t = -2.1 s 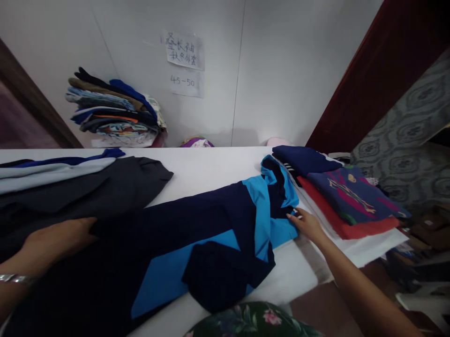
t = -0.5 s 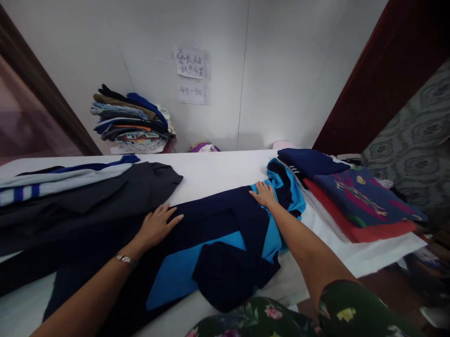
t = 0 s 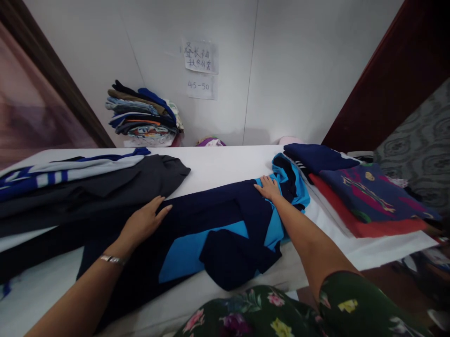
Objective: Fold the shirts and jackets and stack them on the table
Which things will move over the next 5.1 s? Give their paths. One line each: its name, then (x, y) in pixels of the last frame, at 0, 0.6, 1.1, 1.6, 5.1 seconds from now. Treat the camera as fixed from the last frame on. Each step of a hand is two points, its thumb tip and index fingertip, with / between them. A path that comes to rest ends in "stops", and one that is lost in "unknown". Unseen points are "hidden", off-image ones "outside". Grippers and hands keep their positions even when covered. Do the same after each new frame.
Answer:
left hand: (168, 209)/(164, 201) (148, 228)/(153, 220) (225, 253)/(226, 233) (227, 266)/(231, 267) unknown

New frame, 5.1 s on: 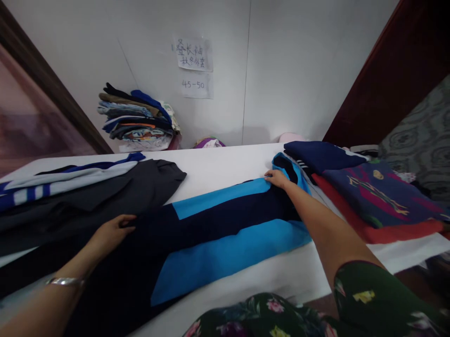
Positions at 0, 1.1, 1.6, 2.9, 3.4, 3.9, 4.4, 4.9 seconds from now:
navy and turquoise hooded jacket: (207, 231) (213, 234) (206, 238) (214, 229) (213, 229) (214, 234) (216, 236) (216, 232)
right hand: (265, 178)/(263, 176) (244, 192)/(244, 184) (258, 243)/(253, 227) (292, 170)/(291, 171) (323, 182)/(321, 176) (263, 236)/(251, 223) (281, 215)/(278, 202) (284, 207)/(283, 196)

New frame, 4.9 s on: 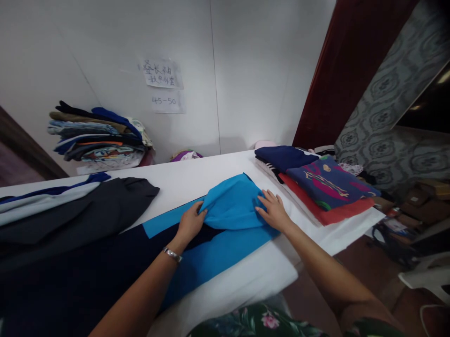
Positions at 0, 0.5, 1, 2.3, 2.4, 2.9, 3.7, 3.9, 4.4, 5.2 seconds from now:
navy and turquoise hooded jacket: (191, 243) (190, 243) (187, 241) (186, 241) (185, 243) (216, 231) (215, 236) (214, 235) (218, 237) (209, 235)
left hand: (206, 208)/(207, 204) (205, 212)/(207, 206) (226, 216)/(217, 204) (225, 217)/(216, 205) (225, 217)/(216, 205) (247, 215)/(238, 202) (246, 222)/(237, 208) (246, 223)/(238, 209) (154, 246)/(154, 235) (236, 230)/(236, 214)
right hand: (256, 208)/(255, 197) (239, 202)/(239, 191) (234, 196)/(235, 186) (258, 190)/(255, 201) (256, 192)/(252, 200) (279, 193)/(278, 192) (256, 209)/(255, 197) (258, 208)/(256, 197) (259, 208)/(257, 198) (254, 207)/(254, 196)

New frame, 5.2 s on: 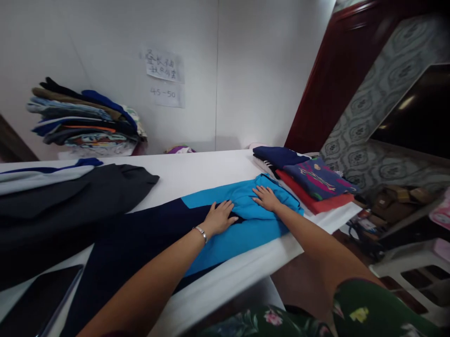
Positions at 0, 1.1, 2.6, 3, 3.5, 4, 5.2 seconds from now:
left hand: (239, 217)/(237, 203) (237, 218)/(235, 204) (241, 211)/(246, 212) (240, 215)/(247, 215) (249, 204)/(246, 193) (247, 210)/(239, 198) (245, 211)/(237, 198)
right hand: (253, 199)/(252, 190) (260, 177)/(262, 173) (296, 209)/(292, 199) (285, 197)/(283, 188) (274, 207)/(275, 198) (246, 196)/(247, 186) (268, 198)/(270, 189)

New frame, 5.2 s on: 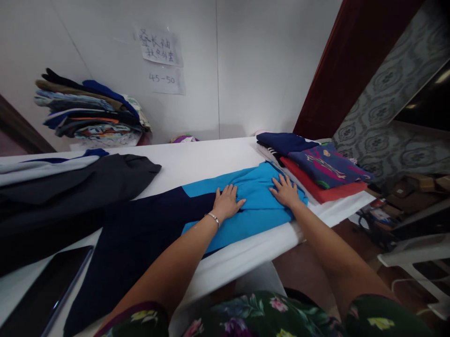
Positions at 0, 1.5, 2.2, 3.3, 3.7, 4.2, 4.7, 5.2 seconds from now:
left hand: (245, 199)/(237, 187) (128, 217)/(101, 216) unknown
right hand: (270, 186)/(272, 178) (237, 198)/(234, 188) (237, 197)/(234, 187) (226, 208)/(223, 193) (220, 230)/(214, 211) (248, 246)/(238, 227) (279, 207)/(271, 203) (273, 198)/(270, 198)

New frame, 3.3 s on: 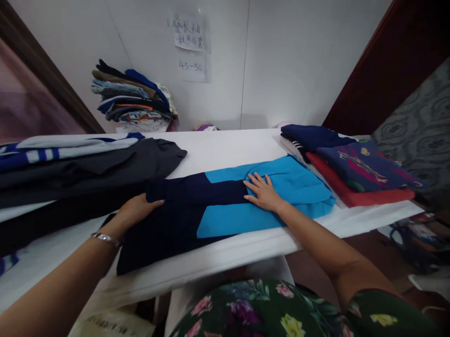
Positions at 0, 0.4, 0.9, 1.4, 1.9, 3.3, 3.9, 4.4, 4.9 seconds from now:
right hand: (245, 197)/(243, 183) (238, 216)/(234, 198) (264, 236)/(255, 216) (299, 204)/(291, 199) (294, 194)/(290, 194) (287, 191)/(284, 180) (287, 186)/(284, 176) (281, 187)/(281, 174) (305, 191)/(304, 181)

